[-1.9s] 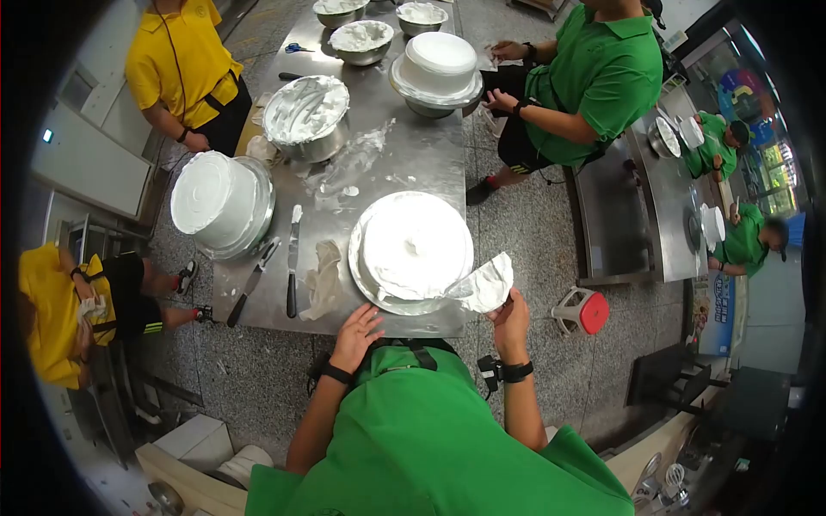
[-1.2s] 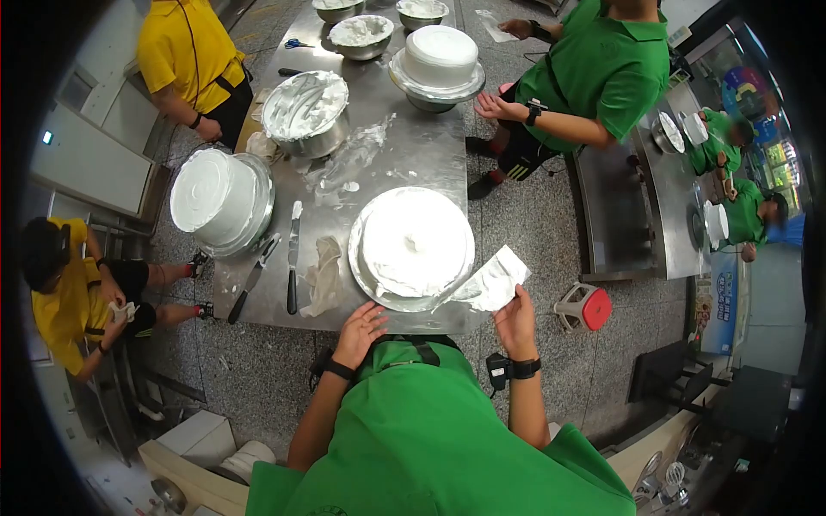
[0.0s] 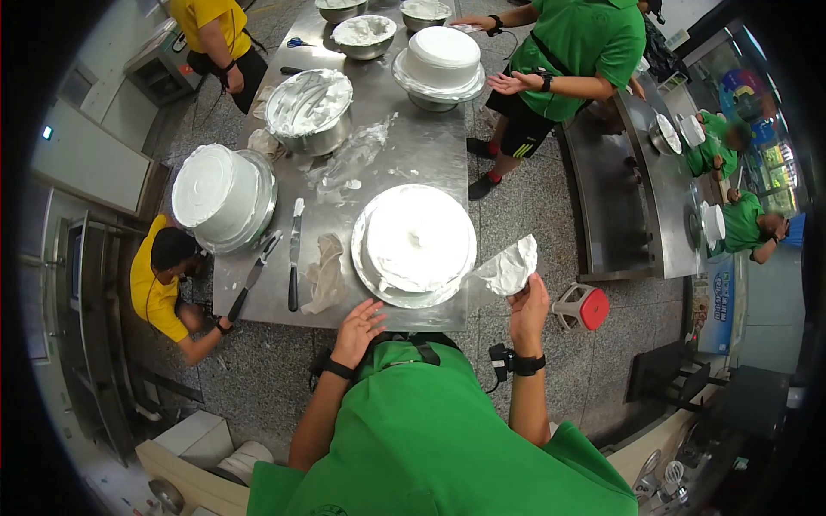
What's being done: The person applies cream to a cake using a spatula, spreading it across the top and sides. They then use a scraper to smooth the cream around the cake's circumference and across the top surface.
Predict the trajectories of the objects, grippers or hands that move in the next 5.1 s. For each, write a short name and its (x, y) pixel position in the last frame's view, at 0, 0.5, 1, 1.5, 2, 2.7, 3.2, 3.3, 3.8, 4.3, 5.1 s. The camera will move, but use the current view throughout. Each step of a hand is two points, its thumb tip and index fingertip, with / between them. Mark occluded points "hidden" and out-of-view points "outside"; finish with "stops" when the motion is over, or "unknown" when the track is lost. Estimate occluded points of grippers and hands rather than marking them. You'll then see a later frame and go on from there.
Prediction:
cream-smeared clear plastic scraper sheet: (508, 267) (512, 266) (515, 262) (505, 250) (459, 248) (448, 246) (452, 242) (453, 241) (453, 243) (454, 249) (454, 255)
left hand: (366, 319)/(372, 301) (354, 321)/(360, 306) (350, 332)/(357, 322) (350, 338)/(355, 325) (347, 335)/(356, 328) (345, 346)/(347, 333) (344, 346)/(348, 332) (344, 347)/(348, 333) (350, 342)/(352, 331) (355, 341)/(359, 333) (447, 337)/(460, 324)
right hand: (534, 277)/(522, 268) (537, 276)/(525, 267) (538, 273)/(526, 264) (526, 263)/(518, 250) (445, 268)/(441, 245) (472, 277)/(470, 239) (468, 271)/(472, 243) (468, 270)/(472, 243) (477, 278)/(470, 254) (476, 282)/(467, 262) (480, 287)/(468, 271)

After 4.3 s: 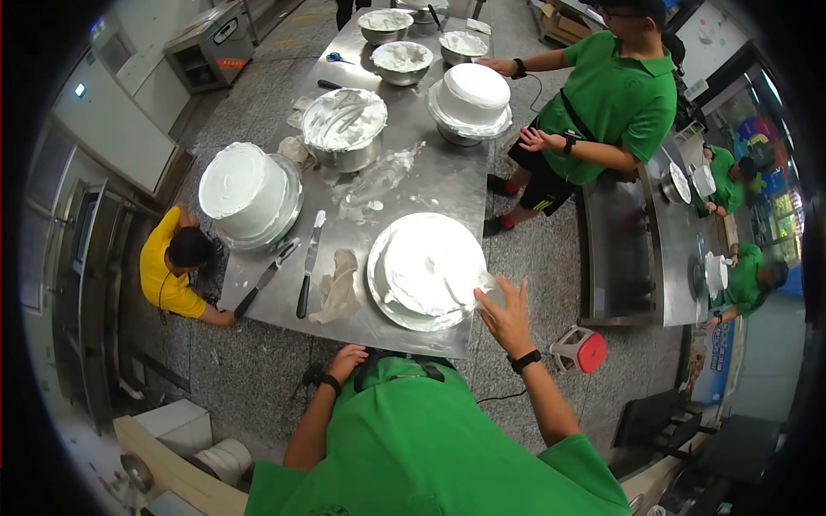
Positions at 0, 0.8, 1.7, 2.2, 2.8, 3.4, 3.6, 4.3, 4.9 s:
cream-smeared clear plastic scraper sheet: (466, 277) (465, 283) (478, 301) (510, 332) (537, 318) (463, 319) (430, 316) (381, 287) (385, 277)
left hand: (357, 355)/(362, 348) (449, 359)/(463, 348) (458, 341)/(467, 315) (482, 362)/(505, 339) (443, 337)/(458, 322) (440, 333)/(454, 310) (424, 337)/(433, 299) (376, 313)/(381, 265) (374, 289)/(380, 267)
right hand: (483, 311)/(477, 290) (486, 316)/(477, 299) (496, 331)/(484, 314) (528, 355)/(525, 339) (544, 346)/(542, 335) (496, 333)/(480, 325) (471, 330)/(452, 323) (459, 323)/(435, 321) (481, 331)/(459, 328)

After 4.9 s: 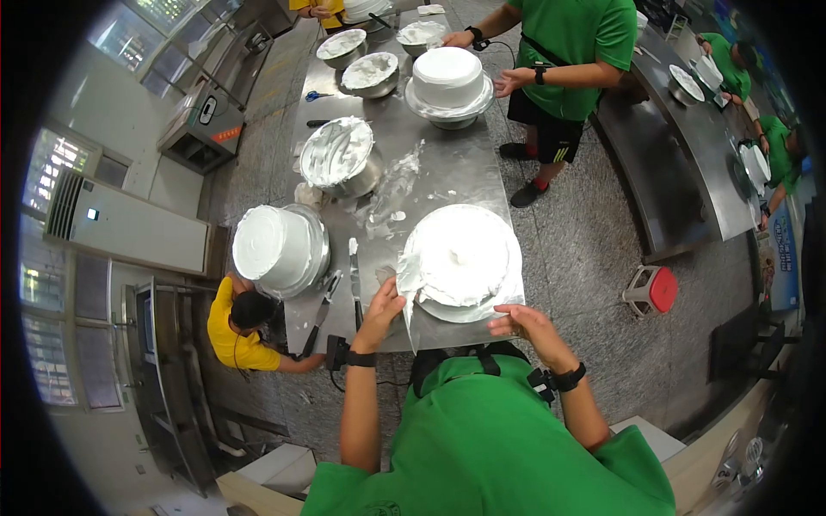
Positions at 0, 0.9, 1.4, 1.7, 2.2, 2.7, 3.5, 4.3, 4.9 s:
cream-smeared clear plastic scraper sheet: (410, 284) (418, 271) (423, 295) (443, 304) (448, 302) (429, 283) (378, 262) (408, 269) (418, 283)
left hand: (401, 298)/(405, 276) (421, 295)/(410, 270) (434, 314)/(428, 288) (442, 330)/(442, 308) (444, 324)/(445, 308) (425, 302)/(429, 292) (375, 279)/(376, 269) (399, 288)/(398, 281) (417, 297)/(419, 291)
right hand: (515, 309)/(496, 311) (530, 307)/(531, 297) (519, 306)/(522, 295) (524, 305)/(527, 295) (527, 307)/(530, 298) unknown

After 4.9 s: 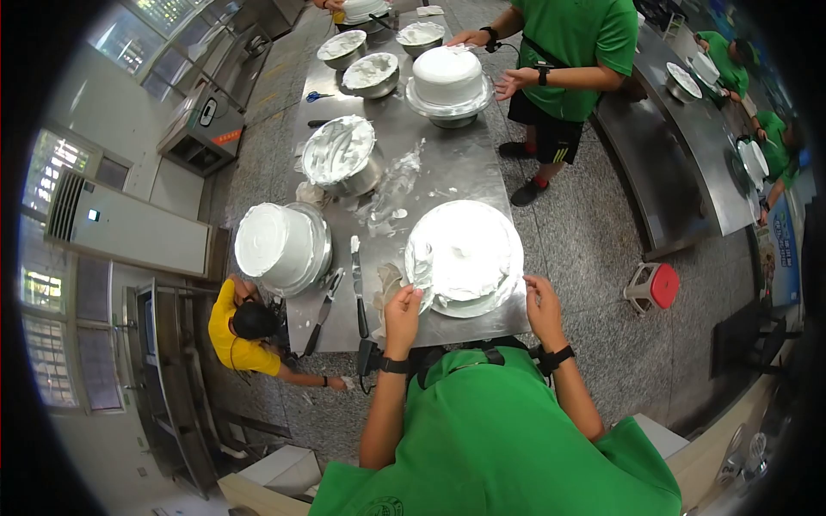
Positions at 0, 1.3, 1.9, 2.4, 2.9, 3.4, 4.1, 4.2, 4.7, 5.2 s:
cream-smeared clear plastic scraper sheet: (421, 277) (388, 296) (394, 289) (420, 296) (425, 305) (408, 242) (435, 258) (437, 259) (437, 262) (436, 267)
left hand: (419, 291)/(422, 286) (387, 318)/(389, 301) (378, 321)/(390, 298) (417, 312)/(438, 315) (399, 296)/(434, 291) (425, 282)/(413, 274) (449, 292)/(429, 267) (448, 293)/(431, 269) (443, 296)/(421, 268) (438, 301)/(430, 284)
right hand: (533, 290)/(526, 280) (444, 343)/(442, 331) (441, 340)/(433, 337) (472, 312)/(455, 325) (469, 312)/(454, 323) (485, 310)/(469, 318) (495, 309)/(480, 315) stops

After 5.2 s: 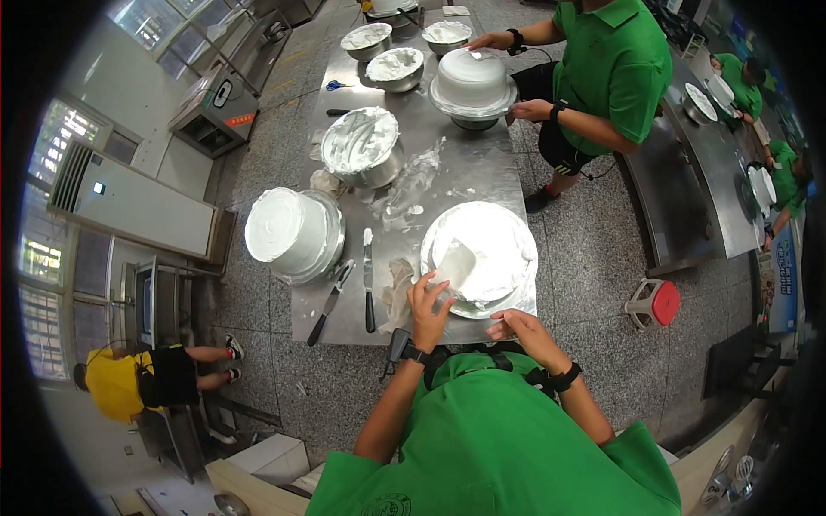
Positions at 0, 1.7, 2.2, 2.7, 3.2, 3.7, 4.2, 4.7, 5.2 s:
cream-smeared clear plastic scraper sheet: (454, 266) (406, 261) (460, 263) (453, 282) (401, 278) (392, 258) (419, 247) (441, 248) (444, 259)
left hand: (454, 300)/(448, 283) (409, 293)/(417, 281) (453, 297)/(456, 279) (442, 308)/(448, 291) (396, 304)/(397, 292) (390, 287)/(402, 275) (415, 279)/(416, 266) (451, 288)/(451, 272) (447, 296)/(449, 280)

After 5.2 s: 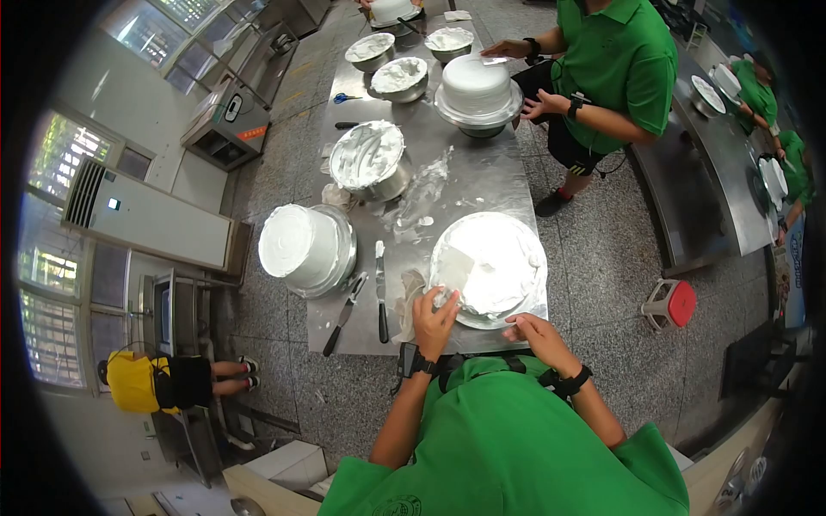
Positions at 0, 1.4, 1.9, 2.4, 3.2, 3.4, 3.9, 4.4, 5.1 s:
cream-smeared clear plastic scraper sheet: (450, 272) (455, 281) (452, 283) (446, 289) (423, 306) (423, 306) (456, 295) (441, 299) (366, 313)
left hand: (455, 309)/(456, 293) (451, 319)/(457, 305) (448, 321)/(452, 308) (443, 325)/(448, 312) (420, 340)/(425, 328) (422, 341)/(427, 330) (450, 331)/(456, 319) (443, 332)/(448, 322) (360, 340)/(374, 323)
right hand: (520, 320)/(507, 324) (479, 331)/(471, 308) (463, 337)/(460, 298) (466, 339)/(460, 298) (461, 341)/(454, 300) (457, 348)/(441, 310) (472, 335)/(462, 296) (468, 338)/(457, 303) (475, 353)/(465, 320)

